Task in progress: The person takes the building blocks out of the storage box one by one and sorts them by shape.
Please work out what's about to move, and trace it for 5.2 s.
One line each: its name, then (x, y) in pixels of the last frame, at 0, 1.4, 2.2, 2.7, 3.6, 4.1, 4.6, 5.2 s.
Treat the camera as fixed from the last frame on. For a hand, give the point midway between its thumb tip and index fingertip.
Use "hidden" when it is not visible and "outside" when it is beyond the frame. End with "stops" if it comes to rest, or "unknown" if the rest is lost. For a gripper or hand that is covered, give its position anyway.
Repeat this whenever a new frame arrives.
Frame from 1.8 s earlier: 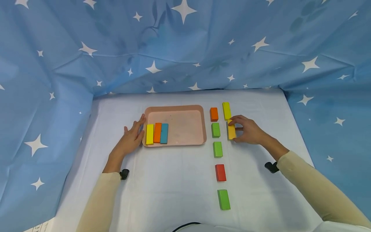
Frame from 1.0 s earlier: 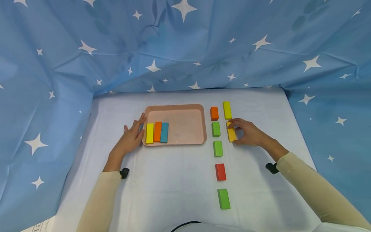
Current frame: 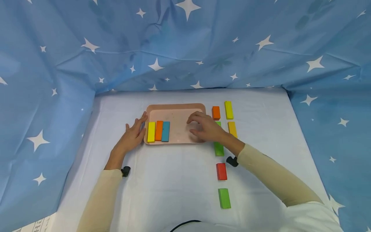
blue long block: (166, 131) (171, 127) (223, 134) (235, 150) (238, 156) stops
right hand: (192, 128) (173, 131) (225, 140) (238, 156) (240, 162) (240, 162) (218, 142) (165, 133)

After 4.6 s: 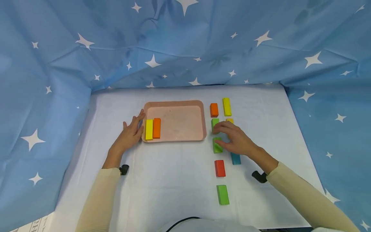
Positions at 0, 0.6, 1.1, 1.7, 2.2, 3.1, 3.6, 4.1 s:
orange long block: (157, 128) (157, 128) (156, 129) (181, 126) (225, 144) (240, 182) (242, 185) (240, 188)
right hand: (216, 139) (163, 131) (157, 131) (182, 131) (225, 151) (241, 190) (243, 192) (243, 193)

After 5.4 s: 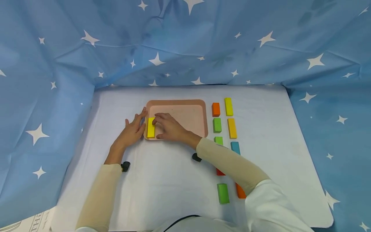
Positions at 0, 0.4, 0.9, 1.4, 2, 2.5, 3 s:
bright yellow long block: (151, 128) (150, 128) (156, 124) (189, 114) (245, 123) (250, 134) (250, 135)
right hand: (157, 131) (153, 130) (157, 127) (190, 118) (246, 126) (252, 137) (252, 139)

